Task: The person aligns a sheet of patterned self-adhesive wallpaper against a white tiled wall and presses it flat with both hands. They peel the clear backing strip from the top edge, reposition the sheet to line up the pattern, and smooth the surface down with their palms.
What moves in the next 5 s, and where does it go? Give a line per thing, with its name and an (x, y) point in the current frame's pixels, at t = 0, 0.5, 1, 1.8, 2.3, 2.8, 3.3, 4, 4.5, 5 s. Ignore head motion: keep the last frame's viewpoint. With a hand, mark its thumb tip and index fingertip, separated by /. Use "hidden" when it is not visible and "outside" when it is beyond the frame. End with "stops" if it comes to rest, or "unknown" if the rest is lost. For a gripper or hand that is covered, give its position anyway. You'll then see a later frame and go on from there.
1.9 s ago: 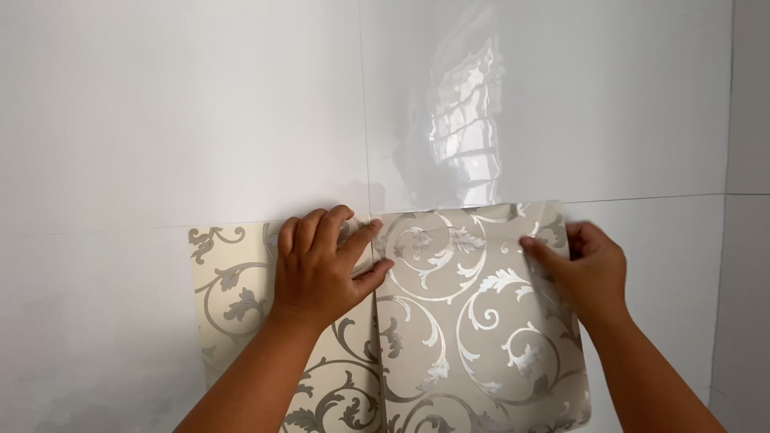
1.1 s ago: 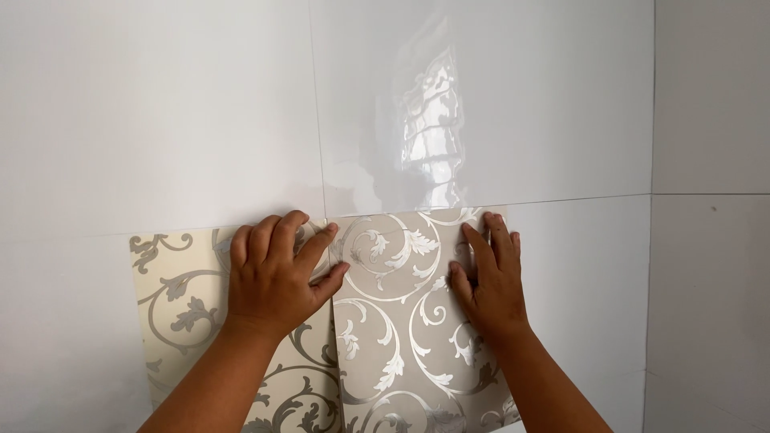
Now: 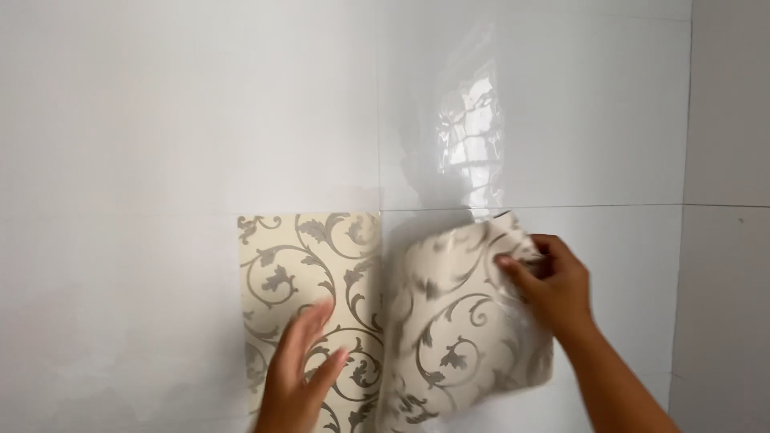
beige wallpaper sheet with silver scrolls: (463, 322) (524, 335) (511, 329) (470, 337) (455, 319) (482, 384) (490, 387) (459, 379) (471, 371) (430, 348)
left hand: (342, 352)/(334, 314) (388, 387)/(468, 381) (405, 346)/(435, 293) (404, 321)/(400, 259) (401, 280)/(384, 312) (412, 346)/(421, 293) (407, 359)/(418, 293) (359, 394)/(374, 345) (393, 418)/(394, 372) (389, 260)/(389, 252)
right hand: (503, 263)/(524, 244) (571, 268)/(584, 266) (630, 294)/(577, 290) (480, 349)/(457, 296) (479, 358)/(476, 286) (520, 356)/(461, 324) (522, 330)/(466, 322) (491, 303)/(479, 304) (475, 291)/(445, 251) (438, 267)/(427, 231)

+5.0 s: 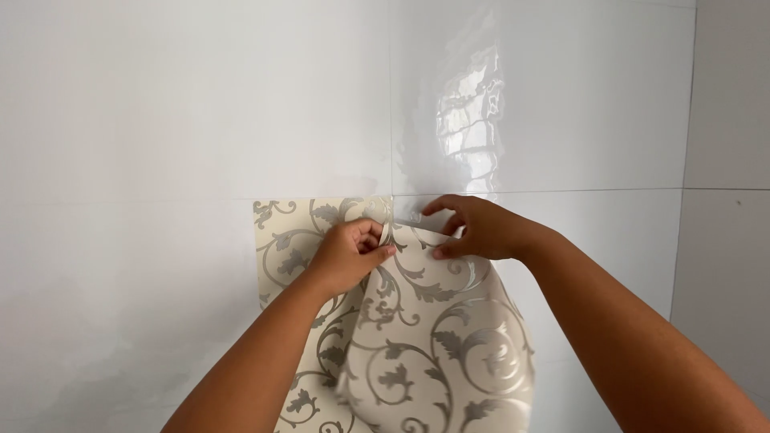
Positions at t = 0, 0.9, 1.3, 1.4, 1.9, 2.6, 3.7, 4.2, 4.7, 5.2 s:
beige wallpaper sheet with silver scrolls: (436, 337) (437, 313) (436, 307) (435, 307) (423, 307) (423, 307) (425, 306) (428, 303) stops
left hand: (390, 251)/(389, 243) (363, 245)/(351, 220) (358, 247)/(348, 212) (357, 249)/(347, 213) (348, 247)/(335, 210) (354, 249)/(332, 211) (357, 255)/(335, 203) (361, 255)/(335, 203) (364, 256)/(341, 202) (366, 260)/(343, 211)
right hand: (440, 256)/(426, 220) (479, 243)/(512, 229) (477, 235)/(530, 207) (485, 238)/(527, 202) (479, 246)/(523, 203) (493, 244)/(523, 202) (495, 236)/(521, 202) (502, 235)/(521, 201) (506, 235)/(522, 201) (509, 240)/(524, 201)

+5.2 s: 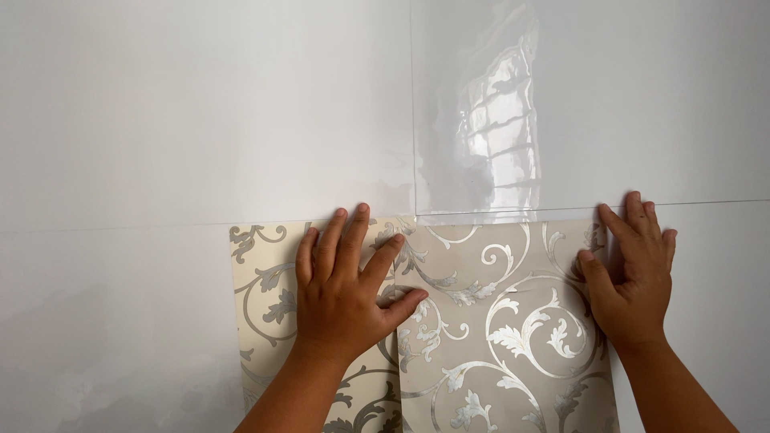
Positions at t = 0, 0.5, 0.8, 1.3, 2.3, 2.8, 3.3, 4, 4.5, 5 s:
beige wallpaper sheet with silver scrolls: (504, 334) (504, 340) (504, 345) (510, 346) (525, 348) (526, 351) (530, 344) stops
left hand: (426, 288)/(398, 236) (411, 279)/(398, 253) (413, 279)/(396, 261) (430, 291)/(400, 249) (442, 329)/(421, 230) (441, 334)/(419, 228) (439, 319)/(419, 228) (430, 303)/(419, 225) stops
right hand: (584, 256)/(598, 211) (586, 269)/(600, 211) (586, 275)/(603, 210) (590, 264)/(606, 208) (605, 244)/(603, 206) (607, 255)/(618, 199) (500, 268)/(508, 207) (500, 264)/(512, 203) (499, 264)/(511, 202) (503, 264)/(504, 209)

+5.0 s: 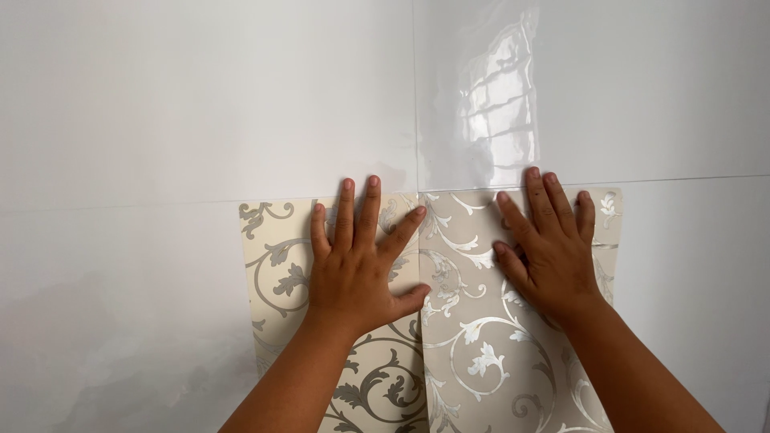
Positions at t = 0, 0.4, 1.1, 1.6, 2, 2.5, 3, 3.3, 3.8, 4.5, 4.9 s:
beige wallpaper sheet with silver scrolls: (519, 316) (519, 317) (519, 314) (508, 315) (506, 317) (513, 322) (513, 322) (515, 320) (514, 320) (512, 320) (499, 320)
left hand: (425, 287)/(417, 204) (430, 275)/(418, 205) (428, 275)/(416, 207) (422, 275)/(408, 207) (420, 272)/(407, 204) (425, 278)/(410, 207) (424, 277)/(410, 208) (427, 277)/(416, 211) (422, 274)/(414, 210) (426, 276)/(410, 209) (406, 268)/(400, 207)
right hand: (496, 245)/(499, 193) (496, 245)/(489, 201) (495, 245)/(487, 200) (494, 241)/(522, 216) (513, 237)/(543, 205) (517, 240)/(548, 208) (519, 240)/(549, 208) (520, 239)/(550, 208) (519, 240)/(550, 208) (516, 248)/(545, 212) (501, 245)/(531, 210)

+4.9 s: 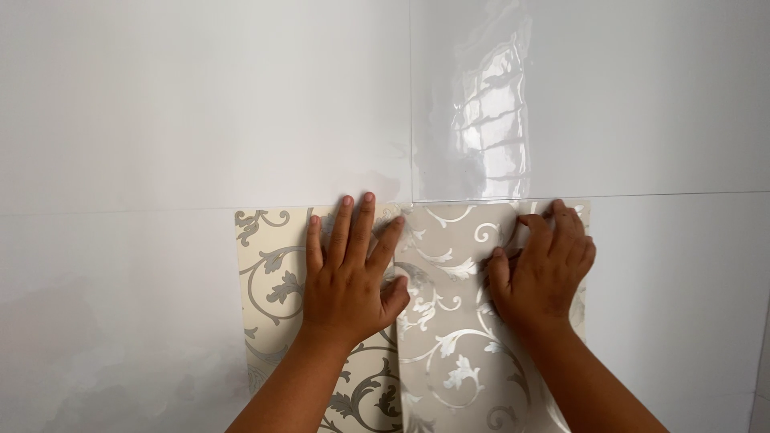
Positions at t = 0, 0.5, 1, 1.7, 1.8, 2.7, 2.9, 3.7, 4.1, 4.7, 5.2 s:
beige wallpaper sheet with silver scrolls: (493, 325) (475, 321) (473, 322) (475, 322) (473, 322) (470, 320) (471, 320) (481, 320) (480, 322) (486, 328) (399, 352)
left hand: (402, 274)/(396, 212) (411, 272)/(403, 216) (416, 273)/(415, 221) (413, 281)/(403, 223) (410, 278)/(405, 224) (408, 279)/(402, 226) (408, 283)/(402, 227) (408, 288)/(404, 227) (408, 287)/(405, 227) (421, 299)/(405, 224) (342, 329)/(327, 259)
right hand: (496, 250)/(524, 217) (477, 244)/(505, 217) (475, 244)/(502, 217) (477, 245)/(502, 219) (476, 243)/(501, 217) (474, 241)/(496, 217) (474, 240)/(496, 216) (480, 240)/(504, 215) (480, 242)/(505, 217) (478, 252)/(506, 212) (422, 319)/(426, 253)

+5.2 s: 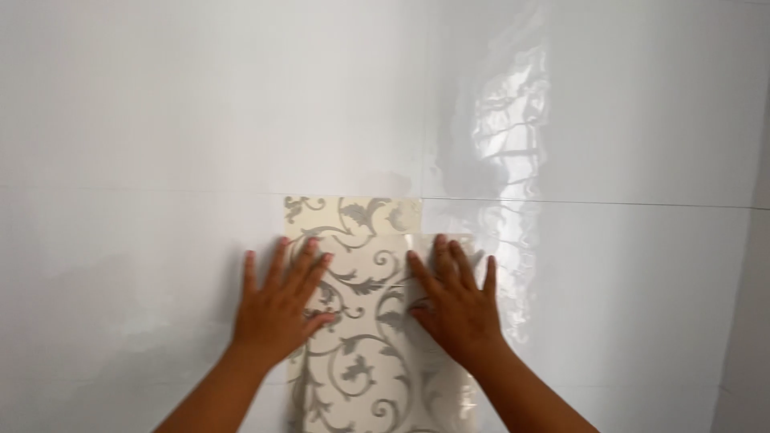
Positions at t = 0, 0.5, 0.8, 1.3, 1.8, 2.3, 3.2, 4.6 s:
beige wallpaper sheet with silver scrolls: (387, 337) (335, 331) (323, 324) (313, 320) (311, 330) (338, 318) stops
left hand: (338, 314)/(326, 251) (285, 303)/(264, 241) (268, 320)/(248, 249) (251, 312)/(225, 243) (250, 306)/(226, 238) (278, 305)/(255, 237) (272, 302)/(246, 234) (271, 302)/(250, 237)
right hand: (413, 309)/(417, 250) (379, 311)/(396, 248) (394, 307)/(401, 253) (397, 302)/(404, 249) (396, 311)/(406, 251) (421, 297)/(427, 239) (414, 288)/(426, 238) (416, 292)/(428, 241)

